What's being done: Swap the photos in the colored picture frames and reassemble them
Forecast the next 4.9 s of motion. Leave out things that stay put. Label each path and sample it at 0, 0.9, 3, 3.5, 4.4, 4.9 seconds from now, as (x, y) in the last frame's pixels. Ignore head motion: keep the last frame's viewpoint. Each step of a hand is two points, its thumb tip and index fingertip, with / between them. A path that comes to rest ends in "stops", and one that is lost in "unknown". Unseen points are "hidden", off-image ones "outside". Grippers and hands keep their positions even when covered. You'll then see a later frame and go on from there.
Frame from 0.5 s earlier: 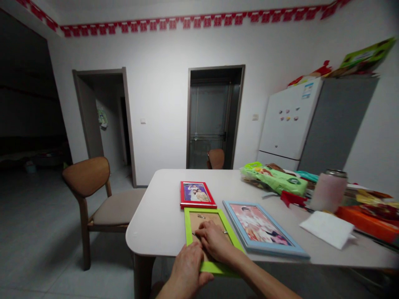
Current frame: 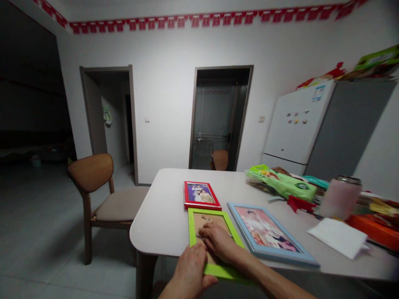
green picture frame: (214, 241) (216, 246) (266, 226) stops
larger red picture frame: (201, 194) (201, 194) (206, 202) (243, 207) (218, 239) (216, 242)
larger cardboard frame backing: hidden hidden hidden (246, 203) (218, 237) (214, 238)
purple wedding photo: (201, 194) (201, 194) (206, 201) hidden hidden hidden
left hand: (214, 284)/(209, 249) (223, 287)/(223, 261) unknown
right hand: (204, 236)/(202, 239) (211, 212)/(211, 216) (208, 219)/(203, 209) (252, 216)/(246, 210) unknown

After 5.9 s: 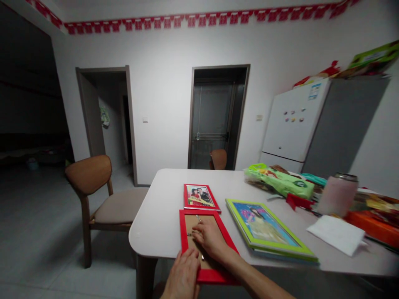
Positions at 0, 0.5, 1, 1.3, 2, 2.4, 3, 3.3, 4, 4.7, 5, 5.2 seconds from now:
larger red picture frame: (208, 241) (206, 245) (207, 242) (211, 242) (213, 244) (213, 241) (216, 241) (215, 245) stops
larger cardboard frame backing: (203, 241) (203, 243) (205, 238) (210, 236) (166, 236) (166, 239) (160, 238) stops
purple wedding photo: hidden hidden hidden hidden (212, 240) (212, 240) (193, 229) (183, 238) (184, 236) (217, 234) (214, 237) (212, 239)
left hand: (190, 289)/(200, 260) (190, 287)/(202, 261) (187, 285)/(202, 256) (199, 283)/(200, 245) (154, 242)/(151, 228) (173, 245)/(173, 227) (195, 233)/(196, 211) (164, 247)/(163, 232) (183, 262)/(182, 235) (195, 239)/(189, 223) (205, 269)/(204, 245) (210, 279)/(209, 253)
right hand: (197, 232)/(195, 232) (199, 219)/(199, 219) (214, 248)/(211, 240) (219, 240)/(214, 233) (230, 241)/(226, 233) (232, 236)/(229, 220) (230, 232)/(226, 217) (232, 240)/(228, 232) unknown

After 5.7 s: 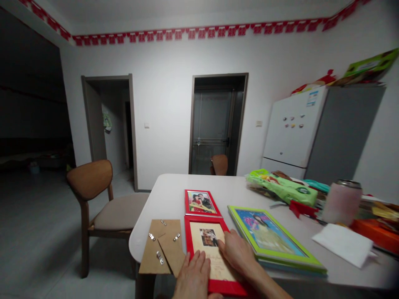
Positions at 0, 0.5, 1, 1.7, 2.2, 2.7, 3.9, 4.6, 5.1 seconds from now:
larger red picture frame: (214, 252) (214, 252) (214, 252) (213, 251) (214, 251) (212, 249) (212, 254) (214, 254) (225, 227)
larger cardboard frame backing: (162, 245) (165, 240) (213, 252) (213, 248) (212, 249) (212, 244) (204, 250) (212, 249) hidden
purple wedding photo: (213, 249) (215, 249) hidden hidden hidden hidden hidden hidden (229, 222)
left hand: outside/(210, 259) (153, 270)/(155, 246) (211, 288)/(208, 263) (215, 294)/(209, 271) (217, 294)/(208, 261) (215, 293)/(208, 261) outside/(204, 261) outside/(220, 271) (232, 238)/(226, 232)
right hand: (220, 239)/(223, 238) (170, 260)/(169, 240) (233, 270)/(222, 253) (225, 255)/(219, 250) (225, 244)/(225, 251) (215, 277)/(206, 271) unknown

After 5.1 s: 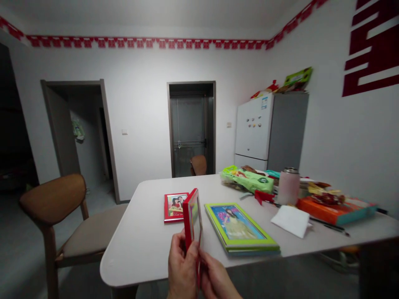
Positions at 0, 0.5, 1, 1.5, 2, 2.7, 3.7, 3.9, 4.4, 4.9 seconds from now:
larger red picture frame: (193, 228) (238, 219) stops
purple wedding photo: (196, 223) (236, 218) (238, 221) stops
smaller red picture frame: (176, 207) (176, 207) (179, 206) (176, 238) (166, 226) (179, 245) (181, 249) stops
photo of couple with red dress: (176, 206) (176, 206) (179, 204) (176, 235) (169, 225) hidden hidden hidden hidden hidden
left hand: (195, 238)/(192, 234) (228, 235)/(222, 221) (191, 226)/(187, 214) (193, 284)/(189, 249) (164, 230)/(160, 213) (161, 278)/(158, 259) (169, 287)/(167, 258) stops
right hand: (199, 246)/(190, 248) (252, 216)/(246, 212) (215, 227)/(208, 219) (203, 250)/(201, 235) (182, 242)/(180, 226) (187, 269)/(181, 250) (193, 237)/(191, 242) (189, 235)/(187, 239) (166, 234)/(167, 238) (172, 231)/(169, 226)

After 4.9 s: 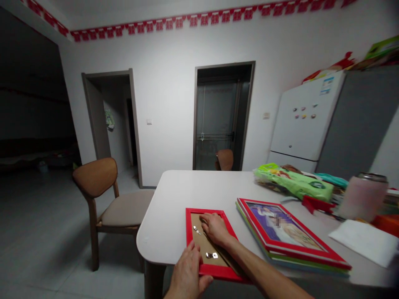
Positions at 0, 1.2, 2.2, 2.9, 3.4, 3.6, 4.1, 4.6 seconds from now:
smaller cardboard frame backing: (210, 241) (167, 238) (160, 240) stops
photo of couple with red dress: hidden (212, 239) (191, 220) (185, 238) (185, 230) (188, 206) (218, 237) (218, 238)
left hand: (208, 280)/(201, 248) (152, 241)/(153, 231) (190, 230)/(190, 215) (165, 251)/(166, 243) (189, 257)/(191, 231) (185, 228)/(187, 215) (195, 244)/(189, 228) (204, 263)/(198, 240)
right hand: (204, 222)/(200, 217) (231, 238)/(228, 232) (232, 230)/(231, 216) (233, 236)/(229, 226) (192, 224)/(188, 220) (199, 211)/(196, 208) (233, 229)/(222, 220) (230, 227)/(220, 225)

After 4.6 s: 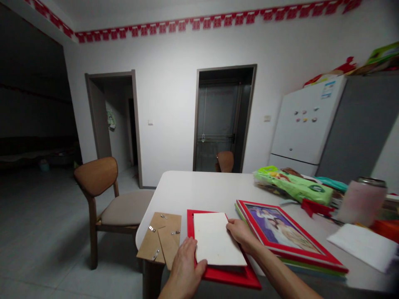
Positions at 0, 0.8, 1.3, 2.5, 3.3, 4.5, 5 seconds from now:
smaller cardboard frame backing: (160, 238) (160, 238) (160, 238) (213, 240) (211, 239) (209, 237) (207, 240)
left hand: (202, 262)/(196, 240) (207, 268)/(198, 243) (206, 270)/(199, 246) (217, 267)/(212, 248) (217, 283)/(204, 243) (215, 285)/(206, 248) (217, 294)/(207, 252)
right hand: (228, 227)/(219, 225) (225, 223)/(217, 220) (223, 231)/(224, 224) (234, 261)/(222, 242) (226, 237)/(221, 239) (215, 259)/(205, 253) (198, 243)/(195, 243)

